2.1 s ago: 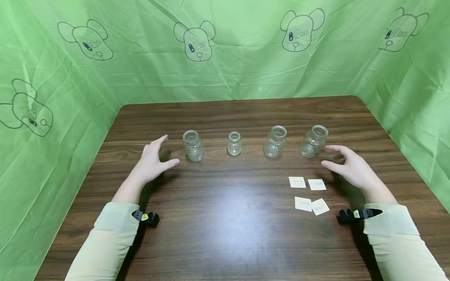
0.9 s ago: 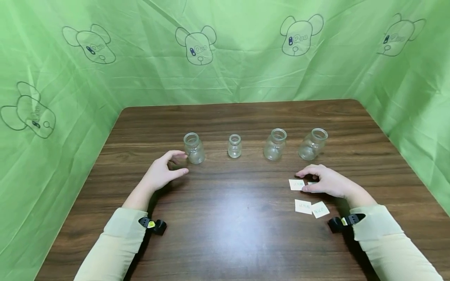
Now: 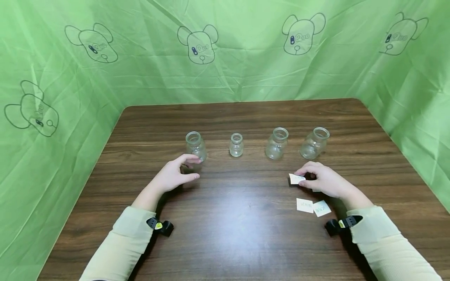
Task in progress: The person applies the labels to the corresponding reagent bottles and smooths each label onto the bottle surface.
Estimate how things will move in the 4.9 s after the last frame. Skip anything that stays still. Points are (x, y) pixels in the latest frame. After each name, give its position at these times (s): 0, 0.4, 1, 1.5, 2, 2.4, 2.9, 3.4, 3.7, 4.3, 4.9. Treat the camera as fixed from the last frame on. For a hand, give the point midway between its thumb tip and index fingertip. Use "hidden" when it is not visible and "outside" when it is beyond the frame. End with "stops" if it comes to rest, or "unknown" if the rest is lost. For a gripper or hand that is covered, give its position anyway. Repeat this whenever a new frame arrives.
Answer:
white adhesive label: (297, 180) (286, 171) (261, 165) (249, 163) (245, 162) (242, 163) (241, 163) (239, 163) (237, 163) (235, 163) (239, 159)
left hand: (196, 167) (205, 168) (223, 166) (233, 166) (237, 169) (235, 168) (235, 168) (237, 169) (234, 167) (228, 167) (218, 167)
right hand: (297, 180) (287, 172) (261, 167) (249, 164) (245, 163) (243, 164) (241, 166) (235, 168) (237, 166) (240, 164) (246, 161)

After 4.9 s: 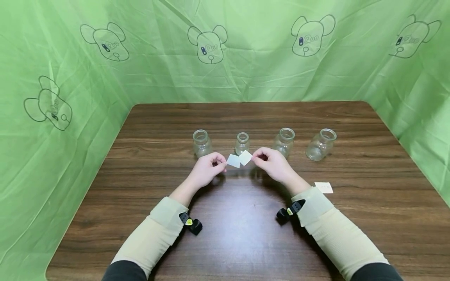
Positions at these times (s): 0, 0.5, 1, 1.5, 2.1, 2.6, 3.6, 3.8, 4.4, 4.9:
white adhesive label: (245, 158) (247, 158) (250, 156) (250, 156) (241, 156) (230, 153) (219, 155) (216, 156) (209, 158) (206, 158)
pale label backing paper: (234, 161) (221, 164) (215, 176) (216, 180) stops
left hand: (224, 166) (213, 171) (204, 180) (204, 182) (212, 171) (223, 162) (213, 159) (209, 159) (201, 160) (197, 159)
right hand: (252, 160) (255, 159) (257, 159) (257, 158) (249, 157) (237, 155) (220, 162) (222, 158) (216, 158) (212, 159)

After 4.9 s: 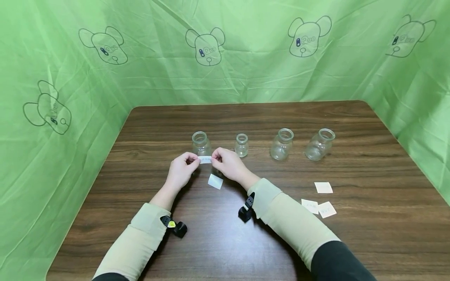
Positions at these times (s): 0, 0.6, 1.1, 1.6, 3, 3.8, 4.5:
left hand: (197, 161) (193, 158) (193, 157) (190, 154) (194, 150) stops
right hand: (211, 160) (208, 158) (208, 157) (209, 153) (204, 149) (208, 147) (207, 145)

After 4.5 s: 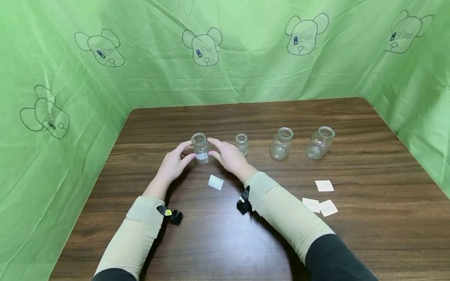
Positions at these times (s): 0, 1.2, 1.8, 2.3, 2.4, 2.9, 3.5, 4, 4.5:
left hand: (193, 148) (185, 143) (186, 153) (191, 161) (192, 161) (199, 162) (217, 172) (226, 171) (228, 169)
right hand: (207, 146) (223, 146) (243, 157) (258, 160) (262, 160) (280, 161) (293, 168) (306, 173) (321, 180)

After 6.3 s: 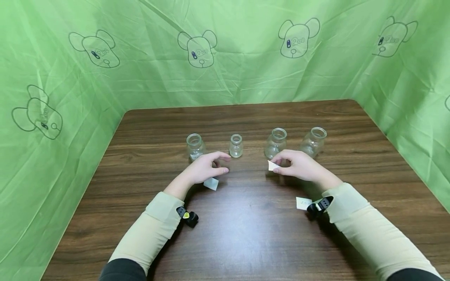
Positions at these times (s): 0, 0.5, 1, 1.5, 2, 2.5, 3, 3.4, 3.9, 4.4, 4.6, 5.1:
white adhesive label: (274, 166) (262, 162) (248, 160) (242, 161) (241, 162) hidden hidden hidden hidden hidden hidden hidden
left hand: (228, 165) (235, 166) (239, 168) (239, 166) stops
right hand: (273, 168) (261, 164) (248, 163) (243, 164) (242, 166) (238, 166) stops

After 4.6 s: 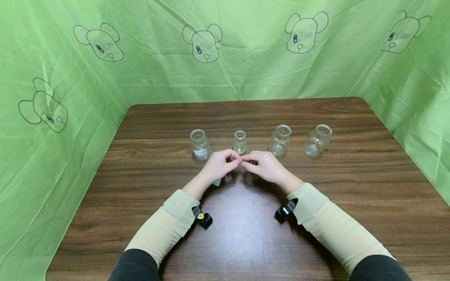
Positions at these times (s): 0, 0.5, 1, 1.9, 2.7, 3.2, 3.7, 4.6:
pale label backing paper: hidden hidden hidden hidden hidden hidden (235, 159) (218, 164)
left hand: (240, 161) (240, 161) (239, 160) (238, 159) (237, 160) (238, 161) (227, 163) (211, 169)
right hand: (240, 162) (241, 161) (239, 161) (239, 161) (240, 161) (243, 160) (248, 158) (255, 156)

